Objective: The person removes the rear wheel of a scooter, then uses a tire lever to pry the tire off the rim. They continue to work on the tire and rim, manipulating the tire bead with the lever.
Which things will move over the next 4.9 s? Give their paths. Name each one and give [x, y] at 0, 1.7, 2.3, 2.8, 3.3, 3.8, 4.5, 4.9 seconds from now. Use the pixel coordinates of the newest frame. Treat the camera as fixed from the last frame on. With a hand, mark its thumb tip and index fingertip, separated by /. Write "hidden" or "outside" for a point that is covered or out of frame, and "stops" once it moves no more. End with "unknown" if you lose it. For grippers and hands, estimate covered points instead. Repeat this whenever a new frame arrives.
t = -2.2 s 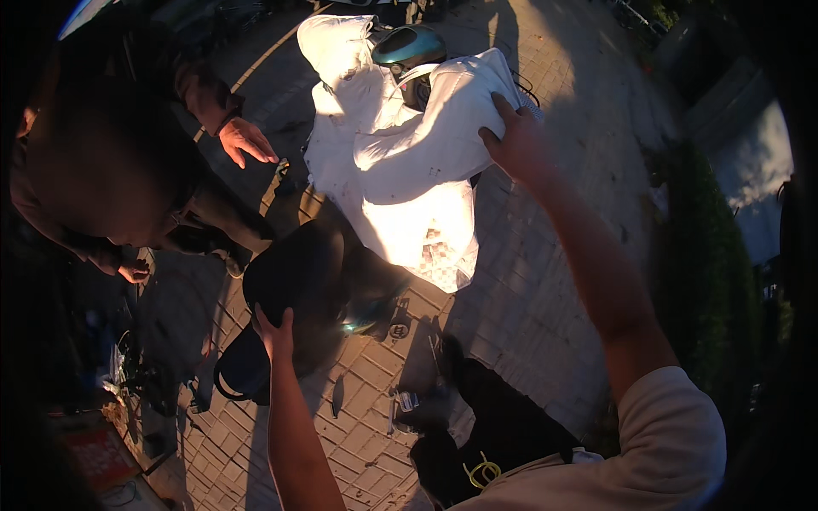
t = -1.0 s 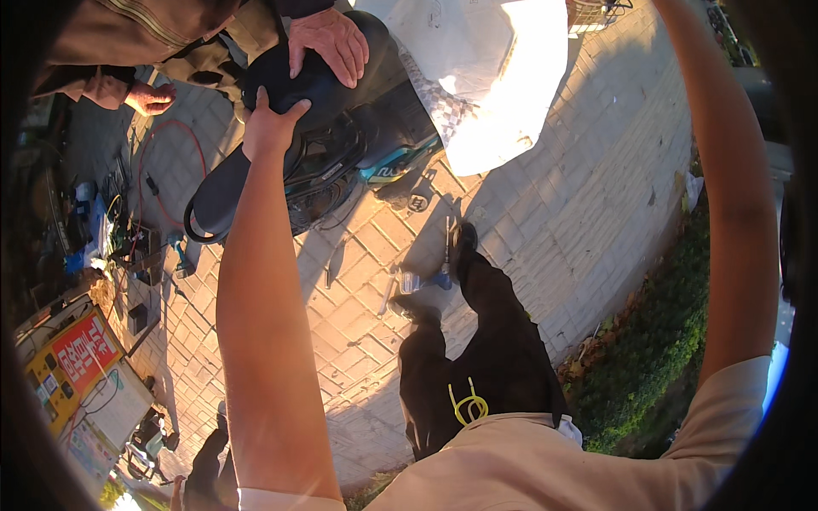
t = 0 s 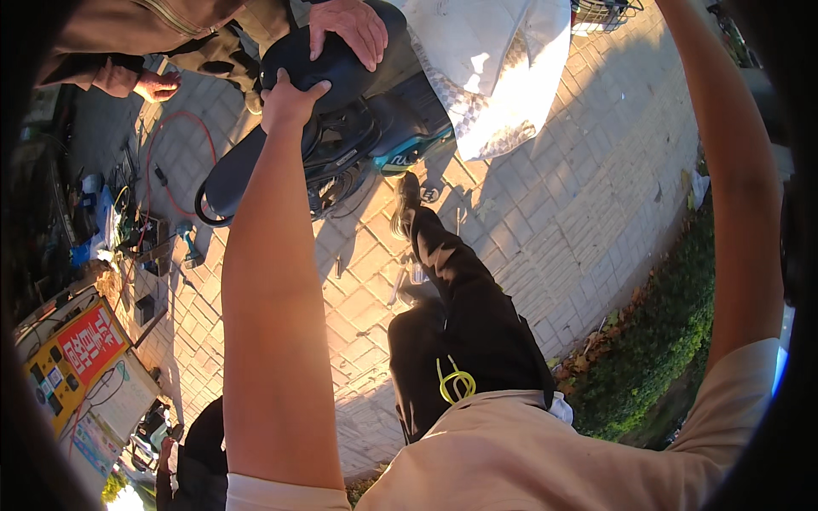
teal and black electric scooter: [377, 109] [379, 112] [374, 115] [375, 116] [325, 147] stops
scooter wheel with black tire and hub motor: hidden hidden hidden hidden [315, 209] [319, 195] [325, 187] [319, 197]
left hand: [328, 87]/[278, 68] [338, 109]/[284, 90] [327, 124]/[289, 95] [300, 124]/[293, 98] [194, 215]/[202, 218] [254, 179]/[255, 181] [288, 176]/[288, 178] [274, 194]/[274, 197]

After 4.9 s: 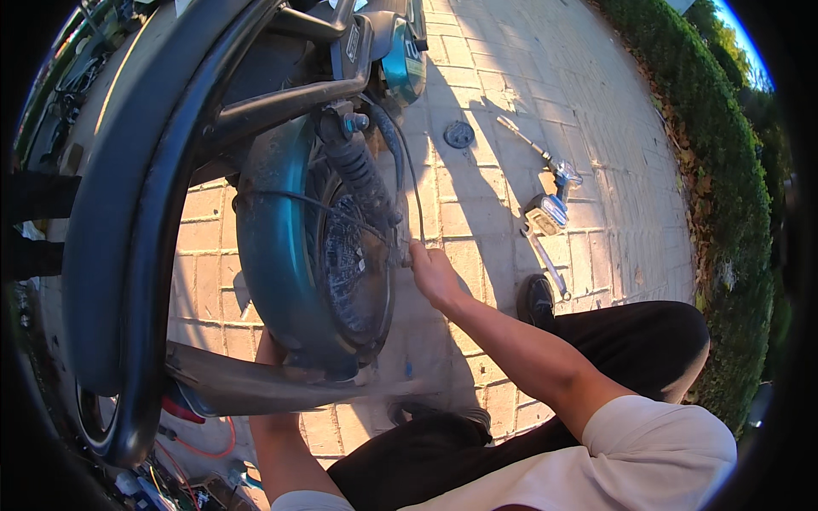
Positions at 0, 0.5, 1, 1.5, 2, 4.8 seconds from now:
scooter wheel with black tire and hub motor: [351, 255] [386, 288] [408, 301] [462, 321] [457, 226] hidden
left hand: [286, 319]/[291, 324] [337, 250]/[337, 259] [330, 324]/[339, 332] [464, 336]/[474, 343] [503, 240]/[517, 232] [198, 508]/outside
right hand: [413, 240]/[417, 269] [444, 238]/[453, 261] [460, 245]/[474, 270] [455, 235]/[471, 248] [464, 143]/[469, 141] [35, 192]/[80, 147]

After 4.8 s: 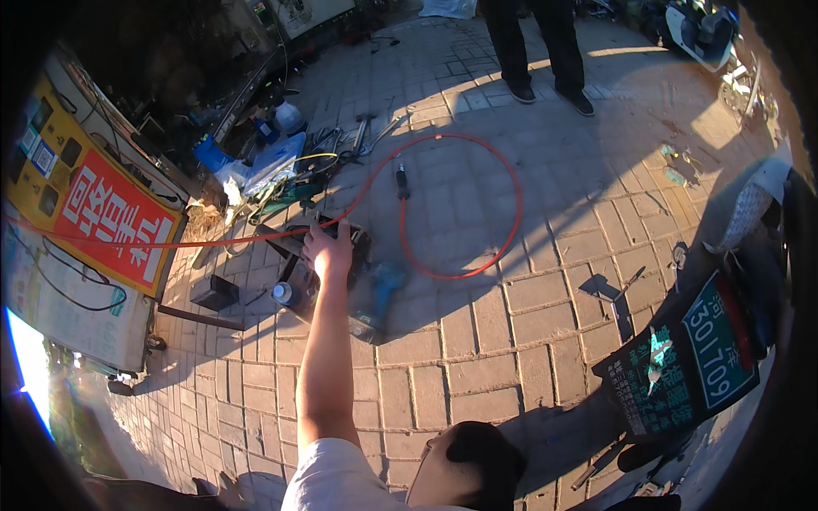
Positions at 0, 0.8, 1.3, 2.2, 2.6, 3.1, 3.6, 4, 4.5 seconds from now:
scooter wheel with black tire and hub motor: hidden [722, 439] [677, 424] stops
blue impact wrench with long extension: [691, 487] [691, 487] [691, 487] [691, 487] [669, 497] [681, 497] hidden hidden hidden
dark metal socket: [591, 478] [591, 478] [591, 478] [561, 508] outside outside stops
left hand: [344, 223]/[304, 224] [575, 427]/[563, 406] [637, 474]/[630, 452] [554, 502]/[559, 485] [551, 510]/[540, 506] [655, 420]/[641, 403] [615, 450]/[595, 427] [568, 423]/[546, 399] [416, 359]/[404, 363]

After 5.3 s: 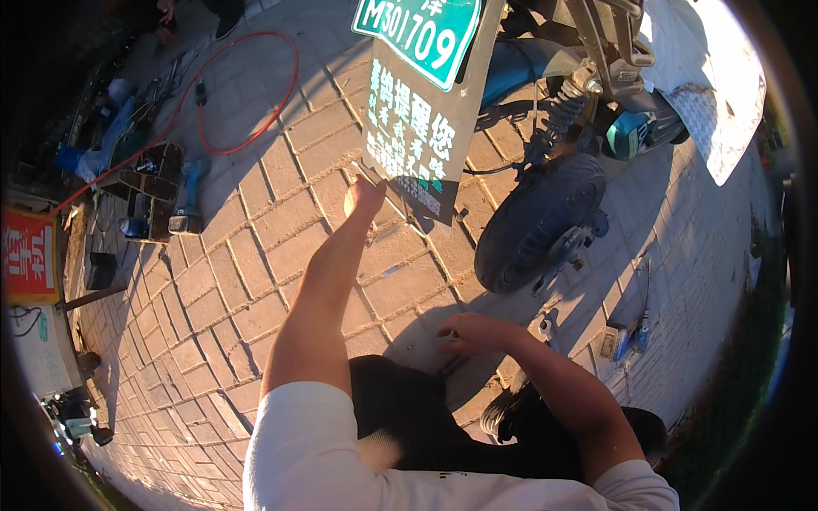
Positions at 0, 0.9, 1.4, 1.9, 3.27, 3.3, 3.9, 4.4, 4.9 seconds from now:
scooter wheel with black tire and hub motor: [542, 224] [542, 224] [542, 224] [521, 215] [538, 217] stops
long twisted steel tire lever: [387, 201] [348, 251] [438, 367] [559, 326] [579, 307] stops
short flat steel tire lever: hidden hidden hidden hidden hidden hidden hidden [442, 279] [463, 348]
left hand: [388, 181]/[360, 181] [351, 215]/[334, 213] [421, 360]/[413, 358] [453, 218]/[457, 208] [510, 233]/[504, 203] [501, 220]/[488, 190] [500, 226]/[488, 197] [421, 282]/[403, 268] [439, 361]/[432, 349]
right hand: [439, 351]/[442, 335] [419, 327]/[425, 317] [416, 316]/[417, 327] [570, 371]/[579, 360] [576, 249]/[577, 240] [575, 245]/[576, 236] [571, 241]/[572, 242] [586, 247]/[589, 251] [590, 271]/[587, 275]

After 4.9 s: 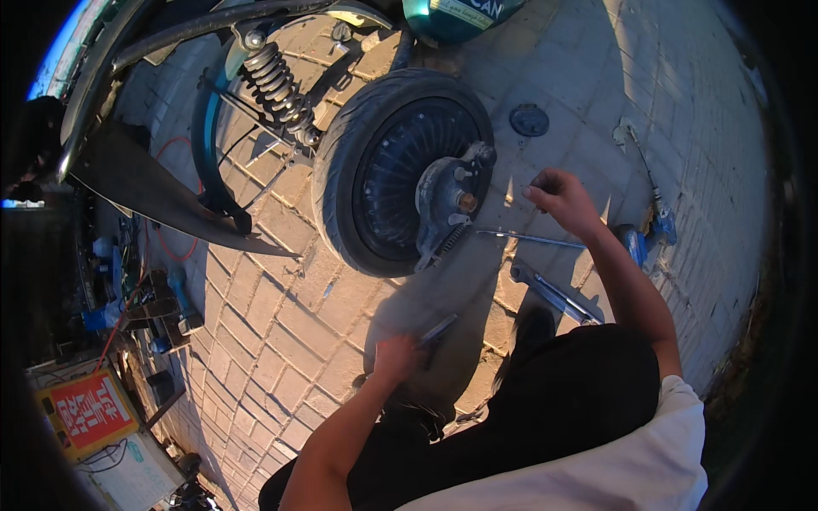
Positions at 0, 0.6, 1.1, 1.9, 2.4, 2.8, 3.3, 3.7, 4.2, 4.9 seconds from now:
scooter wheel with black tire and hub motor: [405, 172] [405, 174] [459, 217] [402, 201] [402, 179] [409, 173] [417, 171] [405, 168] [409, 169] [414, 171]
long twisted steel tire lever: [537, 239] [537, 239] [537, 239] [537, 239] [530, 244] [531, 238] [580, 202] [571, 207] [568, 177] [554, 214]
short flat steel tire lever: [432, 333] [463, 357] stops
left hand: [422, 352]/[413, 342] [347, 222]/[327, 206] [390, 282]/[364, 218] [335, 260]/[300, 208] [352, 214]/[312, 167] [374, 199]/[331, 146] [389, 189]/[340, 137] [369, 171]/[335, 139] [375, 170]/[342, 139] [384, 180]/[341, 131]
right hand: [525, 190]/[531, 194] [370, 107]/[378, 91] [550, 229]/[519, 157] [460, 165]/[436, 113] [561, 262]/[561, 252] [567, 250]/[573, 241] [626, 269]/[628, 249] [659, 263]/[650, 241] [661, 226]/[645, 201] [641, 291]/[627, 258]

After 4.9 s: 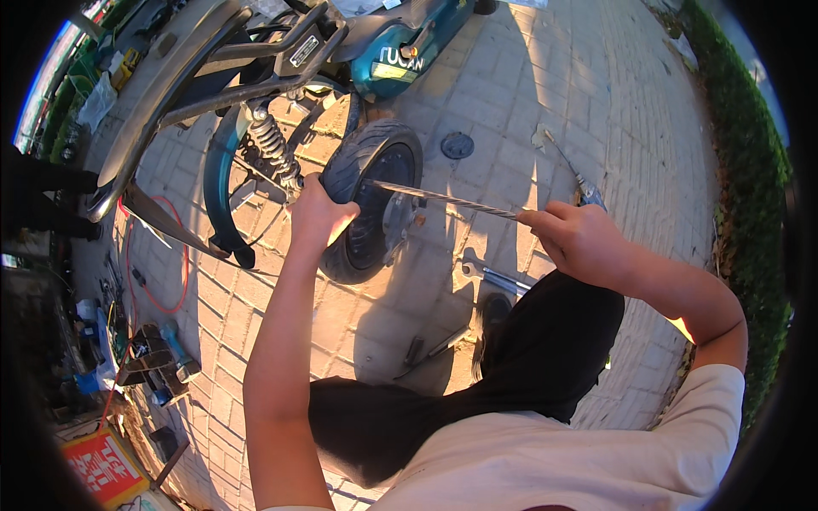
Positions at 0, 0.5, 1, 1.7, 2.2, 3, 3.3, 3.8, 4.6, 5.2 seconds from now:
long twisted steel tire lever: [460, 202] [457, 199] [406, 130] [432, 132] [459, 185] [466, 187] [460, 174] [442, 167] [452, 195] [458, 164]
left hand: [351, 208]/[314, 177] [355, 202]/[318, 178] [376, 208]/[337, 179] [361, 209]/[324, 181] [354, 204]/[320, 181] [352, 206]/[321, 185] [353, 205]/[325, 183] [361, 208]/[337, 182] [360, 194]/[335, 174] [349, 270]/[311, 229]
right hand: [545, 240]/[525, 220] [537, 230]/[515, 213] [430, 74]/[439, 54] [503, 73]/[489, 68] [532, 201]/[535, 192] [543, 197]/[523, 190] [555, 181]/[539, 176] [501, 146]/[490, 147] [510, 213]/[525, 220] [515, 177]/[548, 199]

